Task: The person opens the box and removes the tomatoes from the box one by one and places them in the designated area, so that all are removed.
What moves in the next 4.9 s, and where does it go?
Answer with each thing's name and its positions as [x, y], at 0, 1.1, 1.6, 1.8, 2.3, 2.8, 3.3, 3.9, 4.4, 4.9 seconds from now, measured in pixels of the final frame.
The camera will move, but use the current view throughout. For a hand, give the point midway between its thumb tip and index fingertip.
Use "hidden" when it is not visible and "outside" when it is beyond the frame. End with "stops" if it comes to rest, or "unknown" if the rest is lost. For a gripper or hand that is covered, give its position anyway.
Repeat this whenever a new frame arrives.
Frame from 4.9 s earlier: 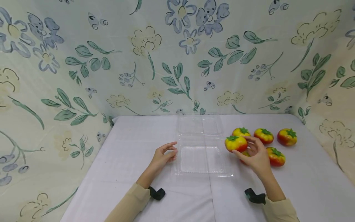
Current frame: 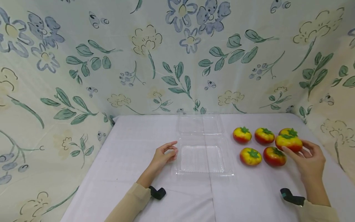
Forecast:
red and yellow tomato: [288, 144] [296, 147] [297, 149] [296, 149] [298, 151] [299, 153] [298, 154] stops
right hand: [297, 143] [305, 146] [307, 148] [307, 149] [308, 150] [309, 152] [310, 152] [309, 154] stops

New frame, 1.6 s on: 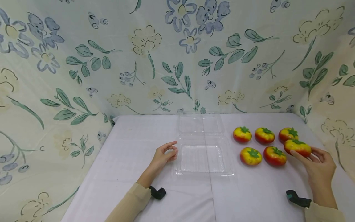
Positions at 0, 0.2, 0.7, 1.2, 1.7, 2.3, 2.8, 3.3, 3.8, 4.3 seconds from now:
red and yellow tomato: [297, 149] [297, 149] [298, 150] [299, 153] [298, 154] [299, 154] [300, 155] [300, 156] [299, 157] hidden
right hand: [307, 148] [307, 148] [308, 150] [309, 151] [310, 152] [310, 153] stops

